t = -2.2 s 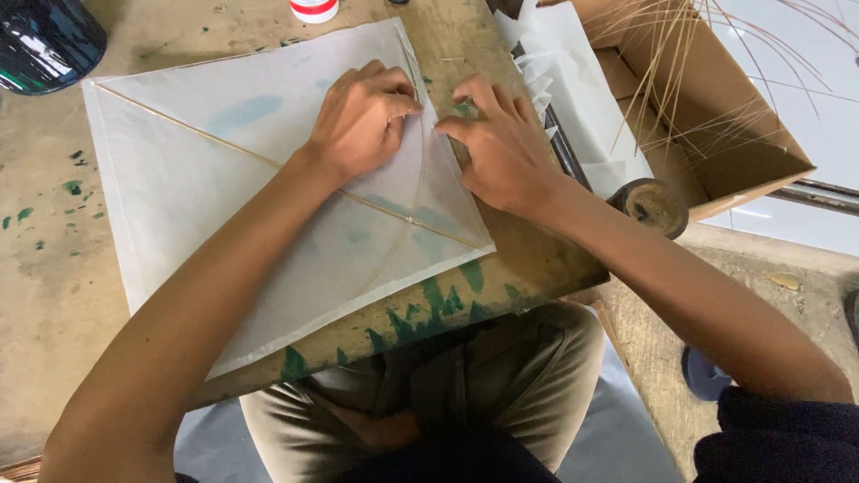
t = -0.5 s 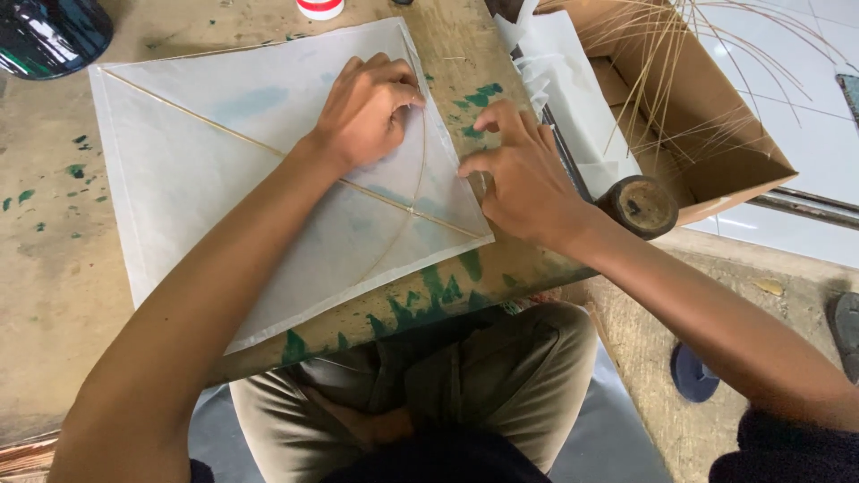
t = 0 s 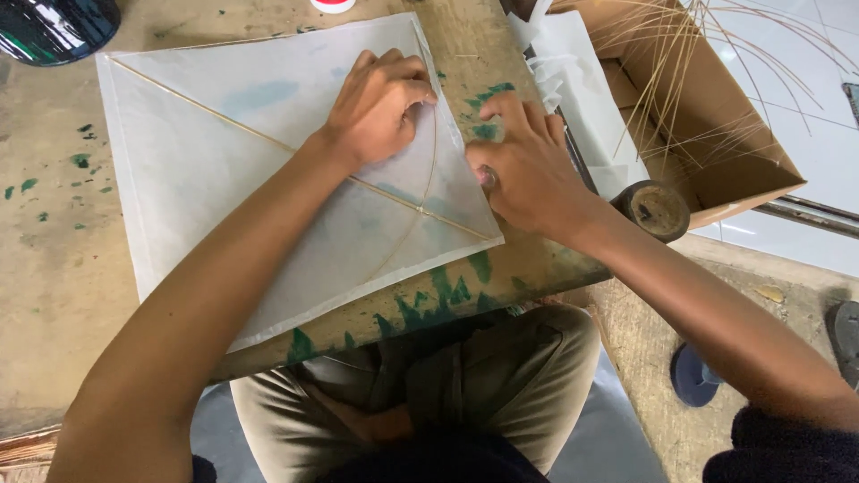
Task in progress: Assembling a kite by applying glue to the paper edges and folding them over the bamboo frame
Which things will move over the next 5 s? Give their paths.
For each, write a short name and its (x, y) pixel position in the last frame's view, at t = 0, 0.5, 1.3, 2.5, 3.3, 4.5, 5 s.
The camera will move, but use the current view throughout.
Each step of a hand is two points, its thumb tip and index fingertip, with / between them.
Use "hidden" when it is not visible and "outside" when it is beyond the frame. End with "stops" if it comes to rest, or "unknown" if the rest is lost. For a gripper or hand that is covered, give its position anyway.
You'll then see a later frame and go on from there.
white glue jar with red label: (333, 3) (333, 3) (333, 3) outside outside outside outside
left hand: (398, 104)/(434, 106) (399, 108)/(434, 106) outside (407, 16)/outside (421, 2)/outside (378, 9)/outside (364, 3)/outside
right hand: (494, 172)/(493, 185) (508, 176)/(481, 171) (443, 36)/outside (430, 44)/(455, 53) (439, 49)/(454, 52) (481, 48)/outside (517, 133)/(489, 125)

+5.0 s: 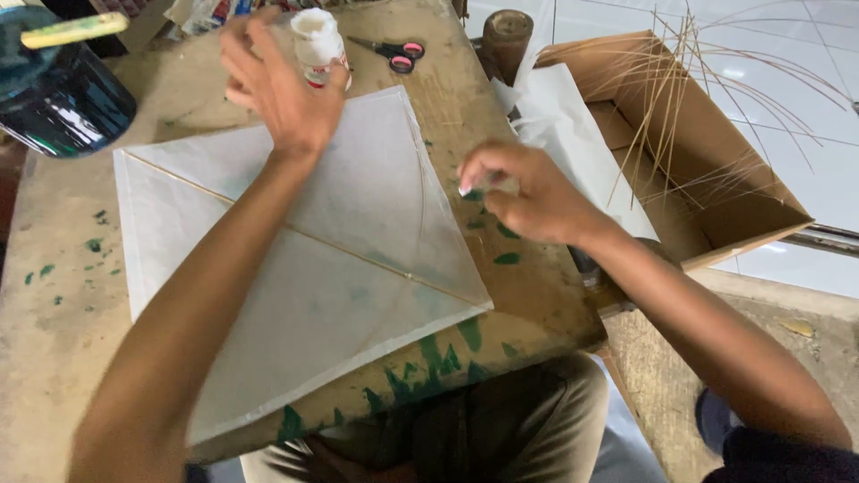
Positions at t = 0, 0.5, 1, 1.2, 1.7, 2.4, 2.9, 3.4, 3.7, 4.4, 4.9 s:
left hand: (350, 82)/(289, 24) (427, 229)/(444, 223) (416, 233)/(436, 230) (412, 234)/(434, 231) (412, 233)/(435, 228) (411, 232)/(441, 225) (411, 232)/(441, 224) (416, 234)/(440, 222) (434, 247)/(443, 257) (449, 325)/(455, 325) (446, 327)/(455, 327)
right hand: (495, 199)/(467, 193) (490, 241)/(465, 237) (483, 240)/(453, 233) (478, 239)/(449, 233) (484, 256)/(452, 245) (501, 284)/(467, 273) (513, 310)/(473, 299) (540, 321)/(485, 305) (552, 322)/(498, 308) (529, 319)/(478, 314) (521, 304)/(485, 306)

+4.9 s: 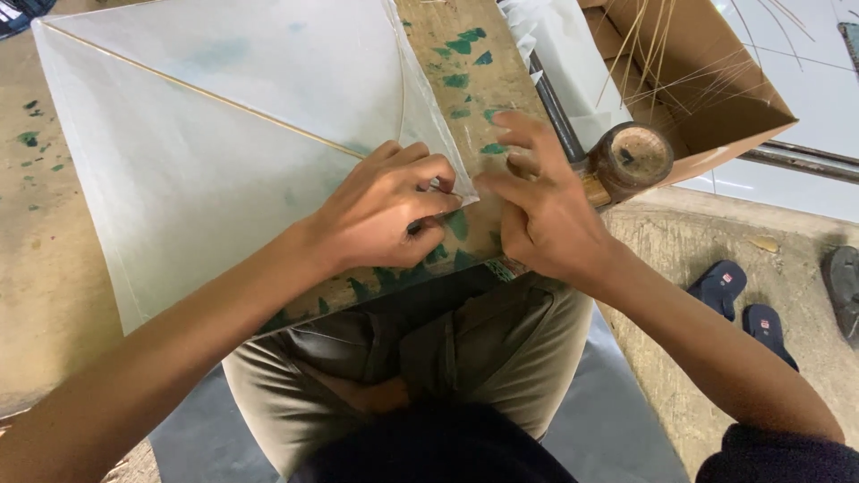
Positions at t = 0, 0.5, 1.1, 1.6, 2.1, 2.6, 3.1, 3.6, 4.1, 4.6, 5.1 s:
left hand: (436, 217)/(445, 217) (436, 215)/(447, 216) (435, 214)/(444, 217) (437, 212)/(440, 218) (435, 215)/(445, 218) (430, 217)/(447, 218) (427, 227)/(452, 218) (389, 133)/(413, 123) outside outside outside
right hand: (514, 185)/(477, 191) (501, 183)/(475, 189) (504, 184)/(477, 191) (509, 195)/(481, 197) (503, 203)/(470, 191) (502, 192)/(478, 179) (506, 189)/(485, 131) (466, 119)/(472, 47) outside outside outside

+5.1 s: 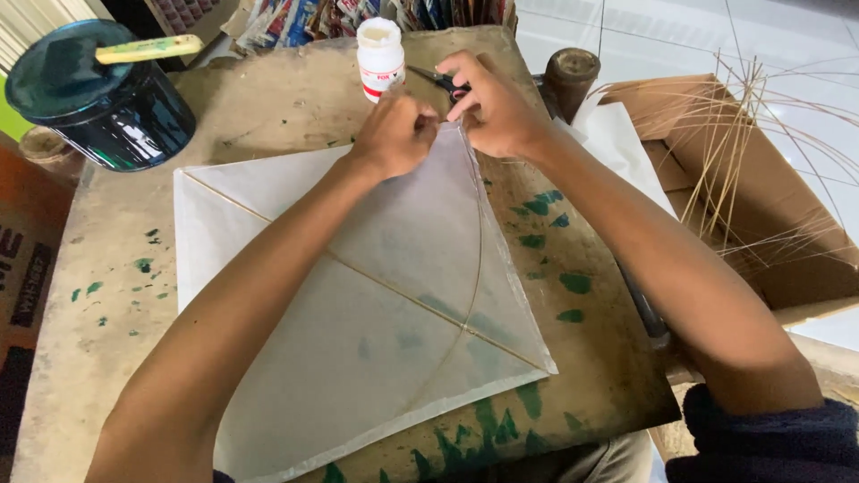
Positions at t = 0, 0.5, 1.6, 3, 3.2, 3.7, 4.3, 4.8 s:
white paper kite with bamboo frame: (344, 295) (344, 295) (344, 295) (344, 295) (344, 295) (344, 295) (353, 295) (378, 285)
left hand: (423, 126)/(422, 147) (433, 128)/(443, 128) (438, 145)/(437, 123) (439, 145)/(420, 122) (438, 145)/(421, 123) (439, 129)/(435, 133) (444, 122)/(433, 127) (461, 117)/(449, 126)
right hand: (472, 124)/(439, 76) (471, 125)/(435, 75) (474, 130)/(437, 87) (476, 139)/(436, 91) (475, 140)/(436, 90) (476, 125)/(440, 81) (501, 131)/(467, 75) (522, 137)/(496, 80)

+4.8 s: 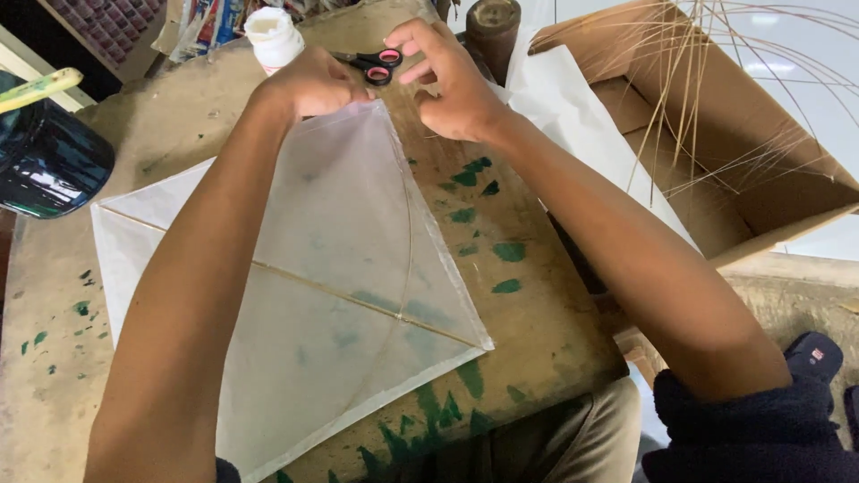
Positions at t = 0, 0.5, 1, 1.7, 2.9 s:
white paper kite with bamboo frame: (285, 293) (287, 294) (287, 295) (289, 298) (273, 276)
left hand: (371, 96)/(359, 108) (369, 99)/(366, 107) (373, 93)/(365, 102) (377, 103)/(376, 97) (334, 49)/(330, 30)
right hand: (433, 106)/(389, 51) (420, 113)/(380, 60) (425, 123)/(380, 57) (417, 114)/(383, 50) (360, 152)/(366, 59)

